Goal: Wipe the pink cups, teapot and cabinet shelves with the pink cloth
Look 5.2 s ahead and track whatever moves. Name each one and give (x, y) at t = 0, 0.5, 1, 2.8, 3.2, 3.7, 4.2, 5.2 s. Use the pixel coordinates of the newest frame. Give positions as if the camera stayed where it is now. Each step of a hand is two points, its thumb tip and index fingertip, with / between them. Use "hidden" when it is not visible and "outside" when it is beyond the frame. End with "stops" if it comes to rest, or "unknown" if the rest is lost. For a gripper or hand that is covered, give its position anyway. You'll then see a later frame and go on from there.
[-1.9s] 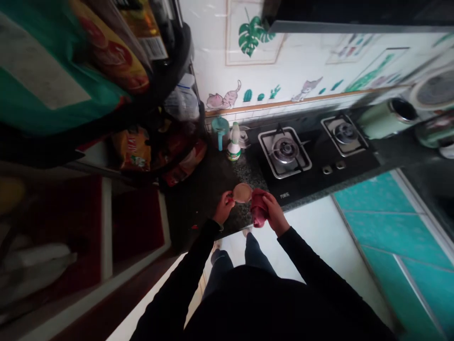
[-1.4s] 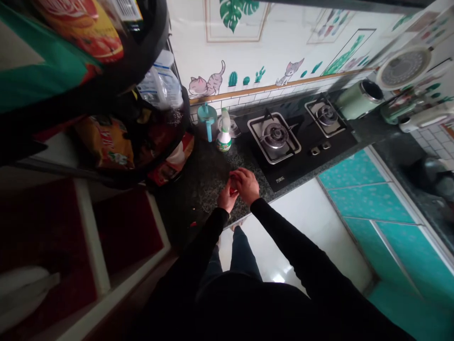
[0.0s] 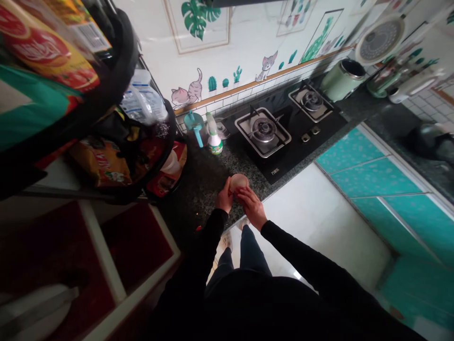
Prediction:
pink cup with red handle: (239, 183) (232, 179) (237, 162) (286, 123) (281, 167) (240, 175) (229, 177) (227, 174)
pink cloth: (240, 198) (238, 196) (251, 167) hidden (317, 173) (269, 180) (257, 189) (247, 191)
left hand: (235, 194)/(230, 179) (238, 186)/(233, 181) (241, 173)/(234, 168) (288, 152)/(269, 116) (283, 185)/(286, 155) (241, 185)/(229, 171) (232, 184)/(220, 177) (233, 189)/(219, 178)
right hand: (244, 203)/(237, 197) (244, 188)/(244, 178) (253, 168)/(253, 153) unknown

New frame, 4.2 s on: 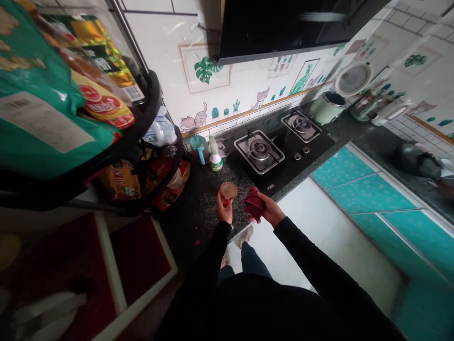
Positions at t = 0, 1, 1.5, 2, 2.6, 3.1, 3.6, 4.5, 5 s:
pink cloth: (253, 204) (245, 205) (247, 205) (241, 212) (239, 212) (242, 211) (237, 209) (240, 211) (242, 212)
left hand: (231, 198)/(219, 192) (232, 203)/(219, 193) (242, 211)/(243, 212) (232, 208)/(235, 208) (228, 200)/(224, 202) (223, 199)/(220, 200) (226, 195)/(221, 198) (230, 196)/(229, 199) unknown
right hand: (257, 193)/(253, 194) (252, 195)/(252, 196) (251, 198)/(249, 193) (239, 205)/(240, 208) (227, 197)/(228, 201) (228, 200)/(228, 203) (229, 194)/(229, 200) unknown

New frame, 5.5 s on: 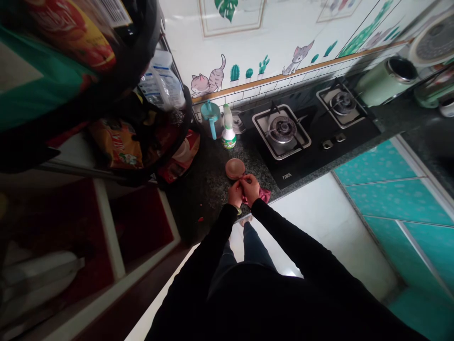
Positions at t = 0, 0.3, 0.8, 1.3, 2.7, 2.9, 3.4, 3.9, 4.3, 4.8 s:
pink cup with red handle: (237, 167) (237, 167) (234, 166) (233, 166) (251, 173) (252, 172) (243, 180) (249, 181) (246, 183) (252, 196)
pink cloth: (260, 195) (248, 192) (249, 191) (259, 194) (256, 196) (254, 194) (273, 188) (252, 205) (261, 171) (296, 207)
right hand: (242, 179)/(243, 180) (245, 175)/(247, 176) (250, 178)/(248, 177) (244, 183)/(243, 180) (258, 158)/(250, 157) (263, 156)/(254, 157) (288, 148)/(277, 151) (257, 162)/(249, 156) (268, 162)/(257, 162) (278, 198)/(272, 195)

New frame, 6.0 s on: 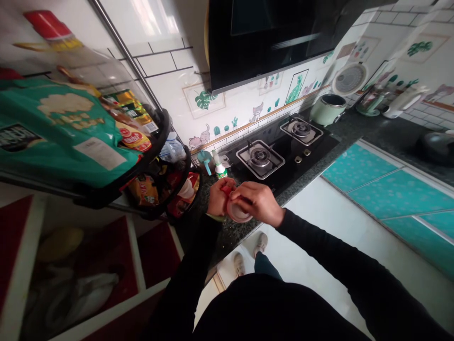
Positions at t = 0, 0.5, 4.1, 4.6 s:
pink cup with red handle: (238, 208) (231, 201) hidden (231, 199)
pink cloth: (245, 202) (253, 215) (262, 211) (245, 195)
left hand: (237, 181)/(234, 186) (218, 177)/(219, 183) unknown
right hand: (232, 202)/(231, 204) (246, 202)/(243, 203) (245, 177)/(238, 183) (247, 184)/(238, 186)

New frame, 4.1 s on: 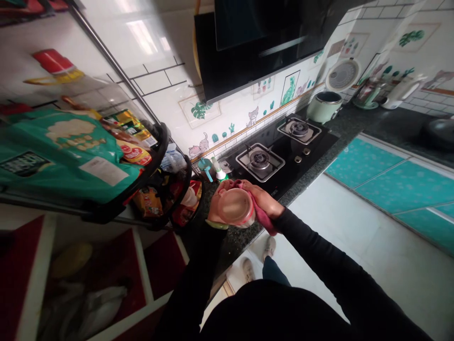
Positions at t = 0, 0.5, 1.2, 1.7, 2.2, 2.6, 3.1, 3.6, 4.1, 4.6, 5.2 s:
pink cup with red handle: hidden (230, 204) (232, 193) (244, 178) (230, 177) (218, 175) (212, 173) (221, 175) (221, 174) (217, 175) (211, 181)
pink cloth: (261, 214) (244, 200) (240, 208) (255, 195) (247, 180) (230, 198) (239, 189) (241, 203) (239, 198) (236, 184) (231, 193)
right hand: (241, 182)/(235, 188) (244, 188)/(236, 191) (246, 187)/(241, 179) (257, 157)/(242, 164) (247, 182)/(244, 172) (235, 197)/(225, 190) (241, 191)/(239, 174) (247, 168)/(235, 169) (243, 164)/(235, 171) (241, 182)/(233, 186) (230, 197)/(223, 190)

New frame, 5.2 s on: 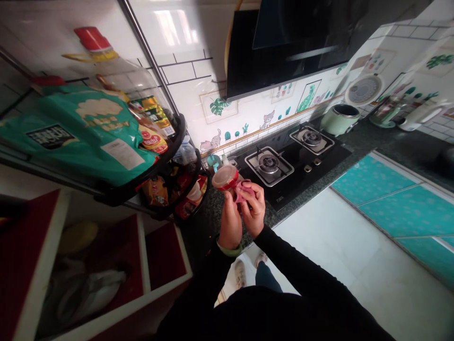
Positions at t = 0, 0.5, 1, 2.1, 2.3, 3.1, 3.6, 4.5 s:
pink cup with red handle: (226, 178) (236, 179) (238, 174) (235, 176) (234, 176) (239, 181) (239, 192) (242, 208)
pink cloth: (244, 193) (256, 196) (253, 197) (251, 206) (249, 200) (249, 217) (261, 205) (259, 207)
left hand: (228, 192)/(244, 186) (238, 190)/(244, 190) (239, 185)/(249, 182) (246, 200)/(249, 194) (243, 201)/(247, 196) (246, 209)/(248, 203) (232, 203)/(235, 215) (238, 212)/(237, 223)
right hand: (242, 197)/(236, 189) (261, 200)/(254, 198) (251, 197)/(247, 191) (243, 197)/(247, 192) (244, 197)/(248, 193) (245, 197)/(250, 197) (260, 186)/(261, 187) (255, 192)/(258, 192)

